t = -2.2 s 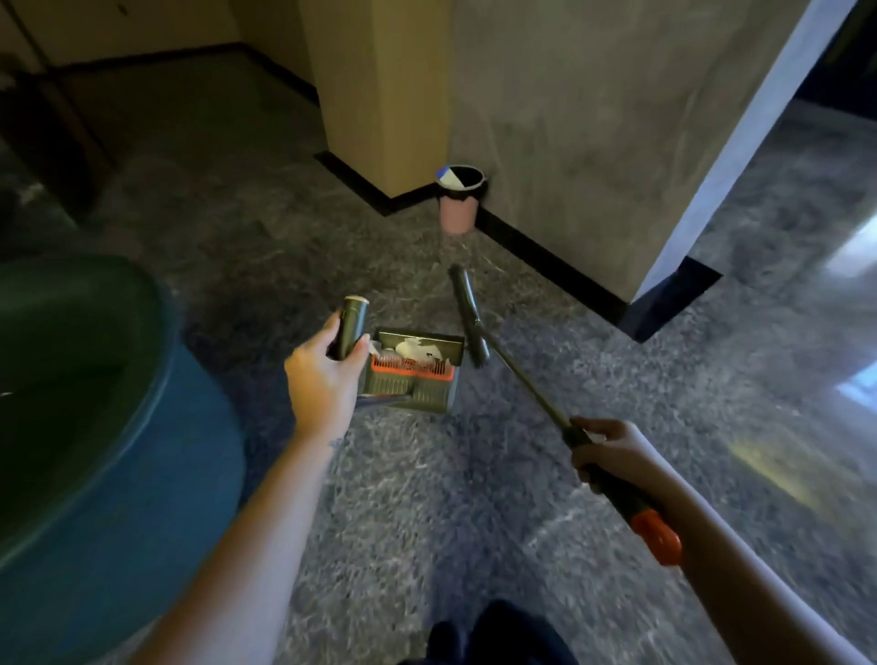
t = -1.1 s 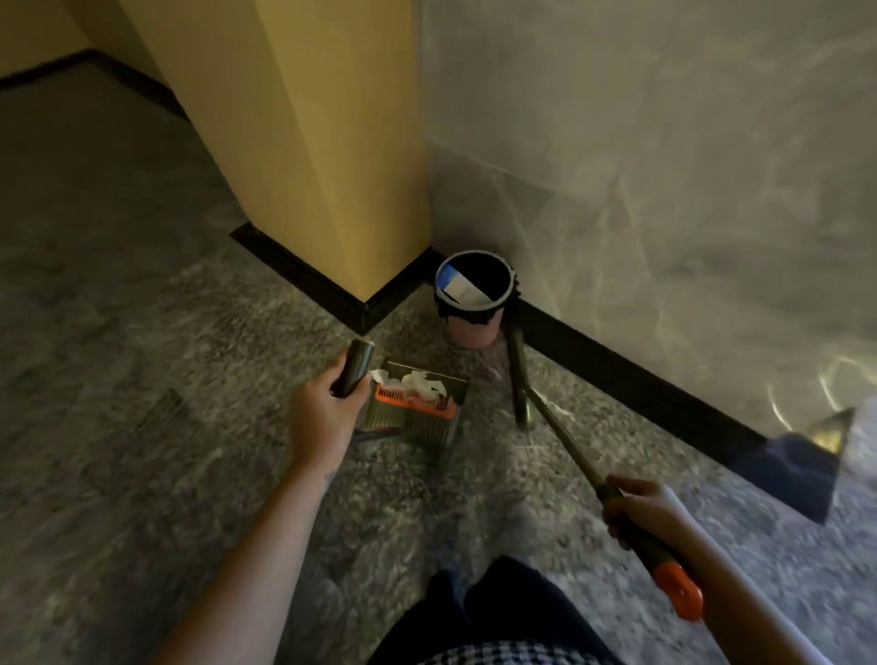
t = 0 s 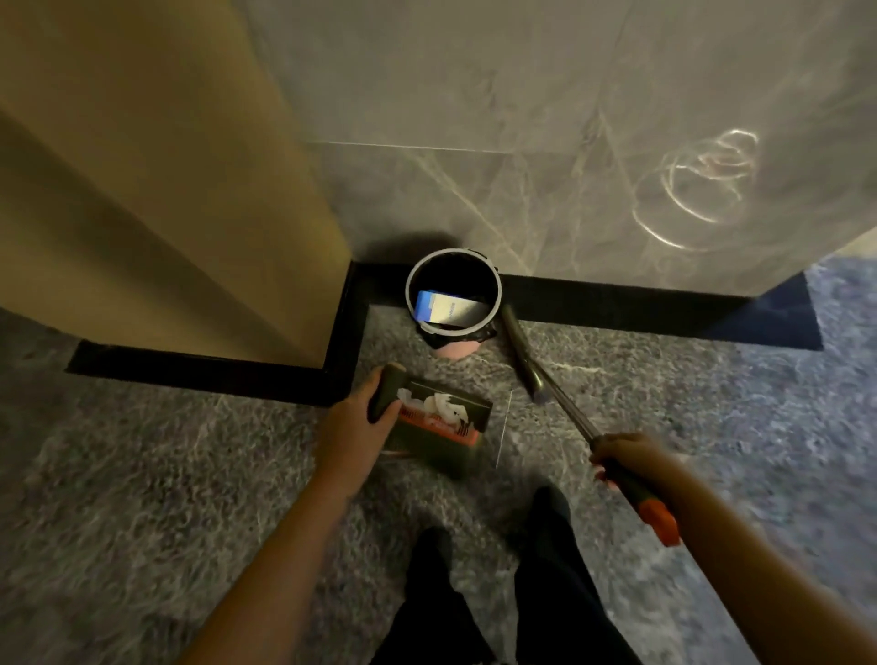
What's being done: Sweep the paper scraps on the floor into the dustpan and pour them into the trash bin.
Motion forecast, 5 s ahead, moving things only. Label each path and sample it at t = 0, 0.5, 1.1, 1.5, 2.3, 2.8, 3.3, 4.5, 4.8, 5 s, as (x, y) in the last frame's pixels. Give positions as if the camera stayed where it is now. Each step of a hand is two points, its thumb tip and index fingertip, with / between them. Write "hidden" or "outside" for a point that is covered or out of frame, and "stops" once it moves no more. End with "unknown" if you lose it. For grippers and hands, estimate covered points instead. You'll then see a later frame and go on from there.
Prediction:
green dustpan with orange comb: (433, 425) (427, 449) (375, 469) (330, 522) (291, 421) (371, 374) (382, 320) (409, 381) (422, 375) (425, 369)
broom with orange-tipped handle: (573, 413) (565, 431) (566, 475) (595, 450) (549, 472) (545, 414) (550, 425) (566, 446) (566, 443) (562, 435)
bunch of paper scraps and wrappers: (438, 407) (432, 422) (383, 398) (348, 415) (353, 325) (447, 359) (440, 313) (447, 367) (459, 369) (466, 365)
printed paper wrapper: hidden hidden hidden hidden hidden hidden hidden (464, 376) (484, 377) (494, 370)
left hand: (395, 395)/(377, 358) (392, 414)/(373, 373) (270, 443)/(234, 395) (188, 484)/(136, 422) (234, 369)/(208, 265) (398, 389)/(450, 325) (401, 377)/(484, 366) (442, 289)/(519, 225) (464, 293)/(544, 244) (443, 283)/(522, 231)
right hand: (594, 462)/(592, 459) (573, 486)/(578, 473) (589, 518)/(592, 529) (618, 516)/(607, 484) (566, 557)/(566, 488) (574, 516)/(583, 441) (576, 527)/(586, 449) (587, 541)/(594, 463) (584, 535)/(596, 456) (582, 531)/(595, 453)

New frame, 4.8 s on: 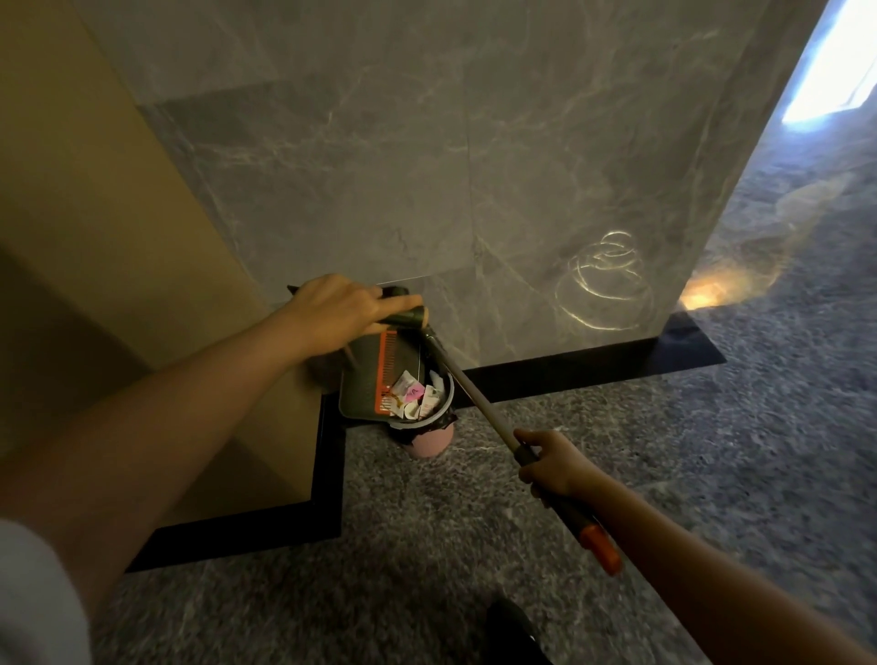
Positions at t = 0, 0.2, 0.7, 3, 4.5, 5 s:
green dustpan with orange comb: (378, 376) (379, 372) (379, 375) (375, 563) (262, 532) (257, 551)
broom with orange-tipped handle: (491, 414) (487, 410) (484, 410) (533, 446) (380, 556) (340, 602)
printed paper wrapper: (432, 399) (437, 393) hidden (434, 466) (286, 483) hidden
left hand: (390, 321)/(423, 283) (377, 318)/(410, 280) (341, 315)/(359, 272) (178, 458)/(168, 433) (234, 466)/(233, 435) (247, 457)/(247, 426)
right hand: (520, 469)/(516, 421) (518, 467)/(515, 420) (516, 467)/(514, 421) (569, 529)/(568, 476) (381, 616)/(381, 610) outside/(360, 657)

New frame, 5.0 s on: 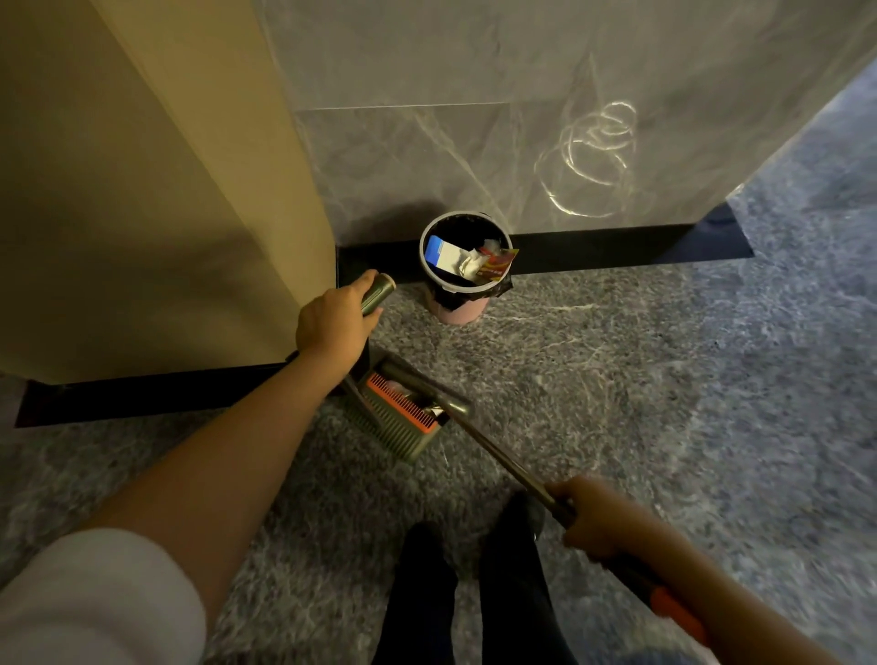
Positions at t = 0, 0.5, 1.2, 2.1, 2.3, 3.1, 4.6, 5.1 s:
green dustpan with orange comb: (401, 410) (410, 414) (408, 414) (482, 367) (505, 374) (610, 246) (639, 213) (640, 216)
broom with orange-tipped handle: (510, 463) (541, 453) (547, 451) (718, 408) (738, 356) (708, 316) (694, 318) (703, 322)
left hand: (378, 303)/(370, 264) (381, 307)/(372, 271) (364, 325)/(367, 267) (361, 208)/(374, 103) (360, 189)/(379, 62) (608, 170)/(784, 139) (608, 157)/(764, 125) (636, 55)/outside
right hand: (569, 535)/(544, 514) (582, 523)/(568, 501) (594, 519)/(568, 474) (788, 486)/(758, 459) (785, 440)/(759, 396) (744, 400)/(728, 346) (731, 409)/(716, 348) (740, 411)/(725, 354)

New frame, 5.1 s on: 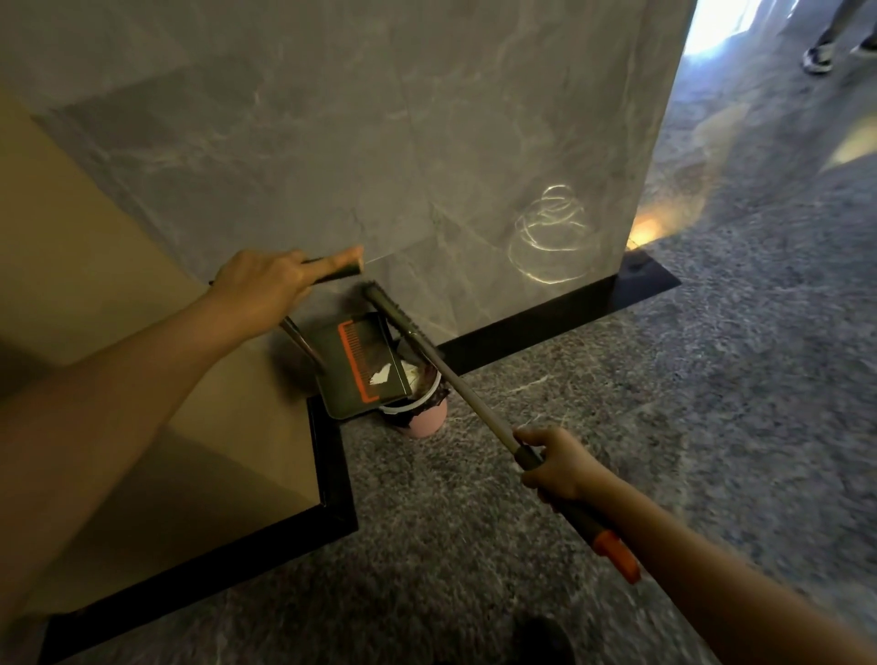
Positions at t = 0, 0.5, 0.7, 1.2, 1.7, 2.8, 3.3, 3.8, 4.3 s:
green dustpan with orange comb: (356, 365) (360, 358) (354, 364) (353, 385) (388, 433) outside outside outside hidden
broom with orange-tipped handle: (480, 407) (477, 401) (475, 399) (474, 403) (487, 429) outside outside hidden hidden
left hand: (306, 280)/(336, 232) (287, 265)/(316, 212) (267, 271)/(302, 219) (226, 259)/(242, 195) (235, 260)/(235, 188) outside outside outside unknown
right hand: (522, 474)/(516, 425) (519, 469)/(513, 420) (521, 467)/(516, 418) (515, 467)/(509, 419) (519, 521)/(526, 456) outside outside unknown

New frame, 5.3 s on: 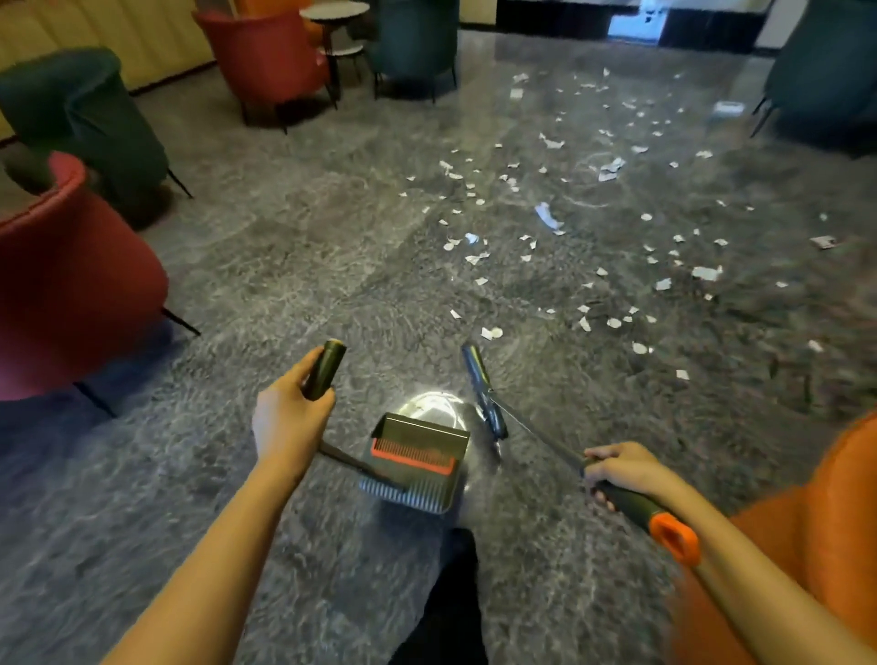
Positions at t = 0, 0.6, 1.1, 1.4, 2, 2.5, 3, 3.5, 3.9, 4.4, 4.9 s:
green dustpan with orange comb: (414, 462) (438, 246) (423, 192) (406, 179) (393, 175) (396, 180) (463, 176) (523, 173) (524, 169) (519, 169) (515, 168)
broom with orange-tipped handle: (551, 444) (526, 247) (495, 211) (456, 213) (411, 209) (437, 200) (527, 210) (581, 210) (567, 211) (531, 207) (545, 201)
oblong white paper scrap: (585, 324) (585, 324) (585, 324) (585, 324) (585, 324) (585, 324) (585, 324) (585, 324) (572, 292) (550, 241) (519, 169)
left hand: (327, 390)/(318, 346) (398, 204)/(399, 185) (403, 174)/(410, 158) (400, 161)/(408, 147) (401, 158)/(411, 144) (399, 168)/(413, 150) (460, 160)/(474, 147) (522, 153)/(538, 142) stops
right hand: (585, 490)/(579, 460) (537, 262)/(535, 260) (496, 230)/(493, 224) (442, 226)/(447, 228) (402, 215)/(411, 220) (430, 208)/(445, 212) (515, 221)/(522, 226) (572, 218)/(575, 226) (556, 224)/(558, 224) (521, 214)/(526, 221) (534, 207)/(540, 216)

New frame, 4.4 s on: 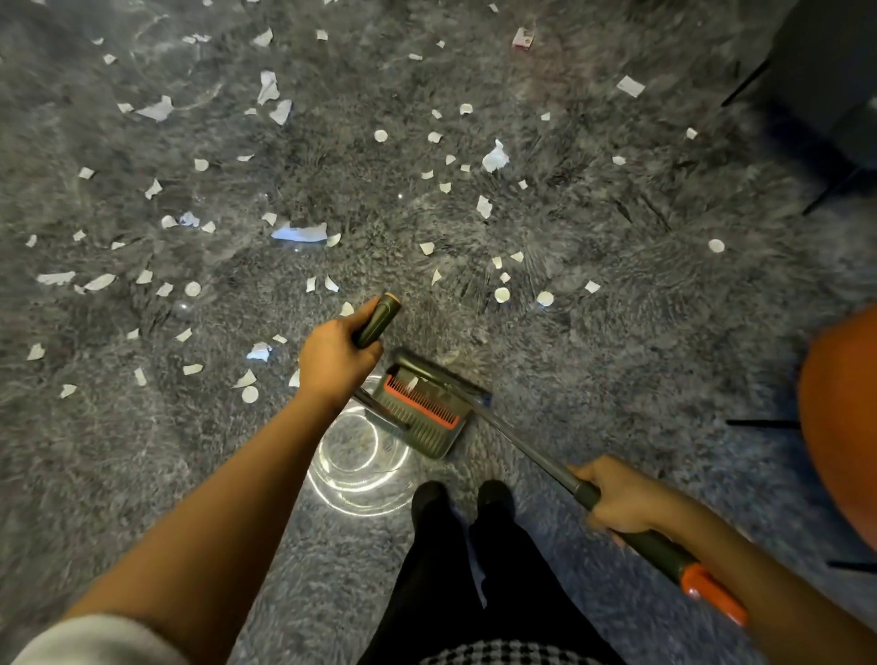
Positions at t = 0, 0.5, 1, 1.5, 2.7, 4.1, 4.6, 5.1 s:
green dustpan with orange comb: (423, 404) (420, 415) (416, 417) (462, 355) (561, 245) (532, 267) (526, 270) (539, 270)
broom with orange-tipped handle: (532, 452) (548, 428) (539, 450) (616, 328) (647, 263) (631, 268) (632, 304) (678, 291)
oblong white paper scrap: (464, 357) (428, 408) (422, 410) (470, 347) (568, 240) hidden hidden hidden
round white paper scrap: (502, 295) (502, 295) (502, 295) (502, 295) (571, 221) (535, 258) (530, 259) (542, 260)
round white paper scrap: (544, 298) (544, 298) (544, 298) (544, 298) (609, 227) hidden hidden hidden
left hand: (378, 343)/(376, 297) (384, 356)/(383, 305) (391, 359)/(388, 312) (444, 292)/(444, 250) (522, 204)/(516, 170) (494, 219)/(477, 184) (490, 217)/(479, 179) (514, 225)/(507, 184)
right hand: (592, 525)/(571, 494) (615, 507)/(587, 470) (596, 519)/(575, 490) (653, 390)/(637, 367) (695, 303)/(691, 296) (667, 305)/(660, 302) (711, 344)/(685, 340) (743, 337)/(702, 313)

